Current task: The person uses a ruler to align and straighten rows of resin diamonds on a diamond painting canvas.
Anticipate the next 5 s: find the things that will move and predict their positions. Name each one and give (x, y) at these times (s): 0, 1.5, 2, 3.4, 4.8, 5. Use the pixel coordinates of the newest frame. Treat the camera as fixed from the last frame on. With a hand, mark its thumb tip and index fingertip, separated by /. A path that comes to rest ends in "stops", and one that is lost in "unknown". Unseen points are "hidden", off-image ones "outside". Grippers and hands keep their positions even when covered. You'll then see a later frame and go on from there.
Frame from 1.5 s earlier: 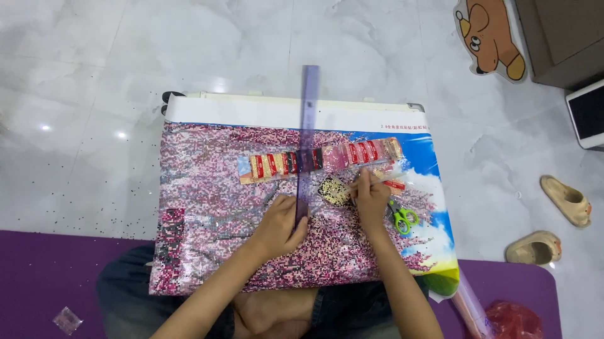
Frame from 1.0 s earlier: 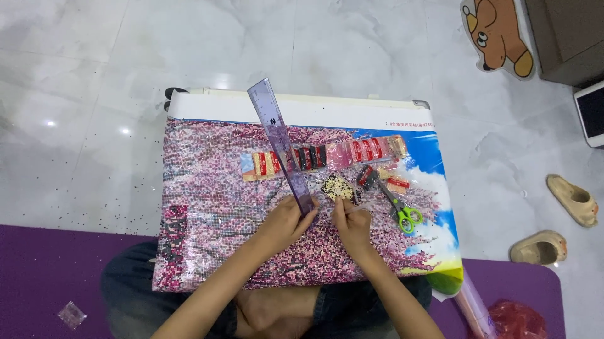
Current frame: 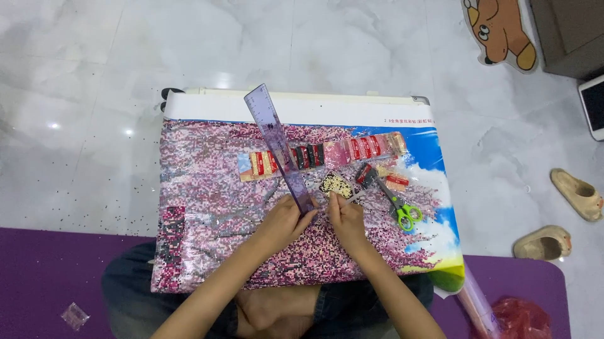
translucent purple ruler: (281, 153) (284, 147) (318, 156) (267, 149) (285, 156) (288, 156)
clear diamond applicator pen: (347, 202) (348, 201) (379, 165) (375, 161) (343, 217) (340, 217)
left hand: (313, 213)/(313, 203) (312, 213)/(310, 205) (321, 220)/(312, 218) (311, 212)/(310, 207) stops
right hand: (334, 195)/(328, 213) (339, 193)/(330, 211) (361, 159)/(354, 175) (359, 163)/(353, 182) (329, 205)/(331, 222) (325, 205)/(329, 224)

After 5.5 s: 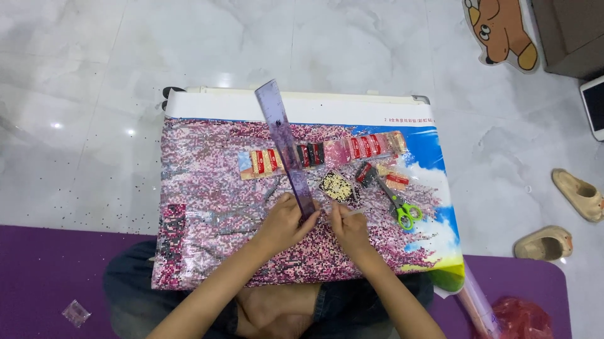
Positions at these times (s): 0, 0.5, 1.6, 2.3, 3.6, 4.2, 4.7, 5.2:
translucent purple ruler: (288, 153) (331, 156) (310, 147) (301, 156) (263, 130) (197, 183) (194, 178) (192, 179)
clear diamond applicator pen: (347, 214) (383, 183) (370, 177) (349, 217) (342, 266) (357, 233) (335, 212) (348, 229)
left hand: (317, 213)/(316, 208) (321, 223)/(315, 216) (313, 218)/(310, 214) (319, 218)/(316, 212) (293, 203)/(294, 196) (250, 236)/(254, 224) stops
right hand: (333, 206)/(330, 221) (384, 179)/(364, 195) (350, 167)/(345, 185) (332, 203)/(334, 226) (326, 245)/(327, 224) (333, 221)/(352, 184) (312, 221)/(338, 175) (335, 217)/(340, 191)

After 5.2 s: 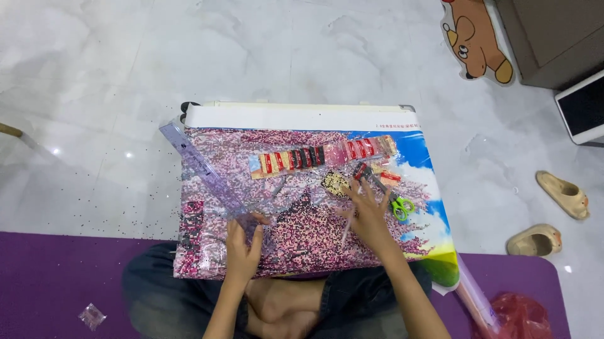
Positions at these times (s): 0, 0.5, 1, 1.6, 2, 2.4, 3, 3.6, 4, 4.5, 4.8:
translucent purple ruler: (209, 177) (208, 173) (202, 175) (200, 179) (200, 180) (200, 177) (199, 177) (199, 177) (189, 174) (266, 152) (264, 154)
clear diamond applicator pen: (349, 221) (349, 206) (375, 181) (369, 170) (366, 171) (366, 171) (366, 171) (367, 172) (371, 184) (355, 205) (353, 204)
left hand: (260, 228)/(265, 221) (260, 226)/(265, 220) (262, 225)/(262, 216) (266, 226)/(264, 224) (266, 226)/(265, 225) (266, 225)/(265, 225) (266, 225)/(265, 220) (266, 225)/(264, 223) (265, 220)/(263, 218) (316, 201)/(310, 204) (315, 201)/(311, 201)
right hand: (337, 210)/(340, 187) (334, 204)/(347, 169) (377, 161)/(351, 174) (352, 161)/(347, 178) (348, 163)/(343, 180) (347, 164)/(344, 182) (350, 163)/(346, 180) (352, 164)/(348, 181) (357, 174)/(349, 180) (341, 193)/(335, 211) (338, 194)/(335, 214)

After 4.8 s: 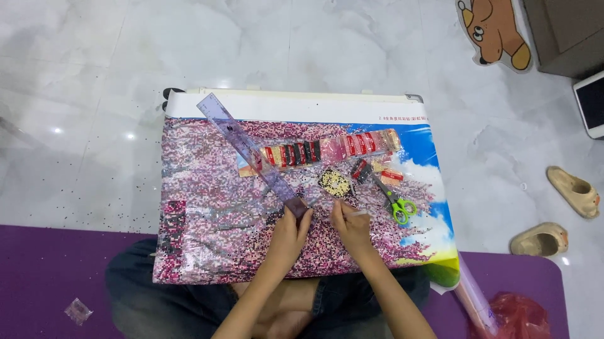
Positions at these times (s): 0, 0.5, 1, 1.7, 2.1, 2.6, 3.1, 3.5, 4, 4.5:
translucent purple ruler: (254, 157) (255, 156) (235, 157) (303, 172) (312, 172) (311, 169) (256, 168) (252, 161) stops
clear diamond applicator pen: (351, 213) (351, 210) (347, 218) (381, 190) (372, 170) (369, 172) (365, 195) (361, 200) (369, 158) (368, 159)
left hand: (309, 210)/(306, 209) (309, 210)/(303, 207) (303, 212)/(302, 209) (310, 238)/(316, 223) (313, 240)/(318, 219) (313, 239)/(315, 223) (295, 232)/(301, 227) (309, 212)/(307, 218) (308, 213)/(307, 209) (307, 213)/(307, 207)
right hand: (335, 202)/(331, 223) (339, 199)/(331, 217) (329, 206)/(332, 223) (376, 179)/(362, 194) (357, 163)/(350, 179) (352, 164)/(348, 180) (352, 183)/(340, 205) (356, 188)/(342, 208) (350, 163)/(349, 178) (351, 163)/(347, 180)

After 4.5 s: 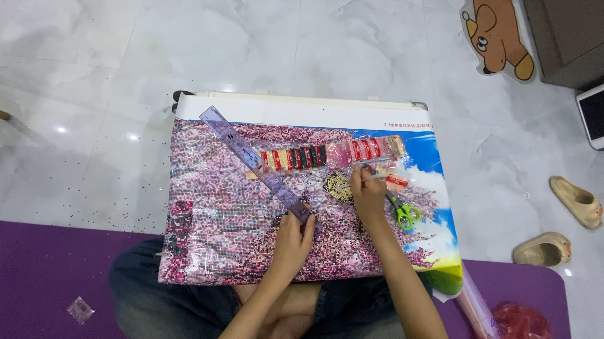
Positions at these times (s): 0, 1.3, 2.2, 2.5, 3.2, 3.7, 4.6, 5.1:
translucent purple ruler: (258, 166) (260, 158) (300, 110) (282, 111) (275, 124) (312, 125) (317, 126) (300, 119)
clear diamond applicator pen: (373, 165) (377, 192) (386, 187) (386, 182) (379, 179) stops
left hand: (311, 217)/(311, 211) (322, 211)/(318, 208) (334, 171)/(328, 170) (333, 170)/(329, 170) (332, 173)/(326, 179) (339, 177)/(335, 179) (347, 180)/(342, 183) (338, 175)/(329, 179)
right hand: (355, 168)/(351, 185) (371, 179)/(359, 187) (371, 180)/(357, 193) (369, 171)/(362, 186) (364, 171)/(354, 190) (362, 171)/(354, 190) (368, 167)/(356, 188) (368, 168)/(355, 186)

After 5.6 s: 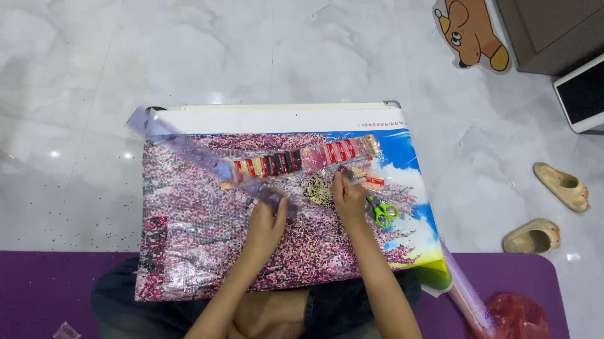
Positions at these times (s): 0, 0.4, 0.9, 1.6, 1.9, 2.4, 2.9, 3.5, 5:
translucent purple ruler: (210, 160) (189, 199) (189, 201) (190, 200) (207, 194) (229, 188) (229, 188) (218, 192) (216, 192)
clear diamond applicator pen: (354, 182) (351, 180) (347, 180) (360, 180) (347, 204) (330, 215) (332, 212) (357, 197) (354, 181)
left hand: (286, 198)/(288, 197) (274, 228)/(274, 221) (275, 227)/(273, 218) (276, 229)/(275, 220) (284, 227)/(282, 217) (296, 223)/(292, 222) (295, 223)/(291, 225) (289, 223)/(286, 218) (290, 225)/(286, 218)
right hand: (336, 174)/(332, 192) (332, 176)/(327, 190) (326, 176)/(324, 184) (343, 173)/(335, 192) (323, 193)/(319, 207) (310, 206)/(311, 225) (315, 207)/(313, 225) (344, 186)/(334, 206) (339, 170)/(334, 193)

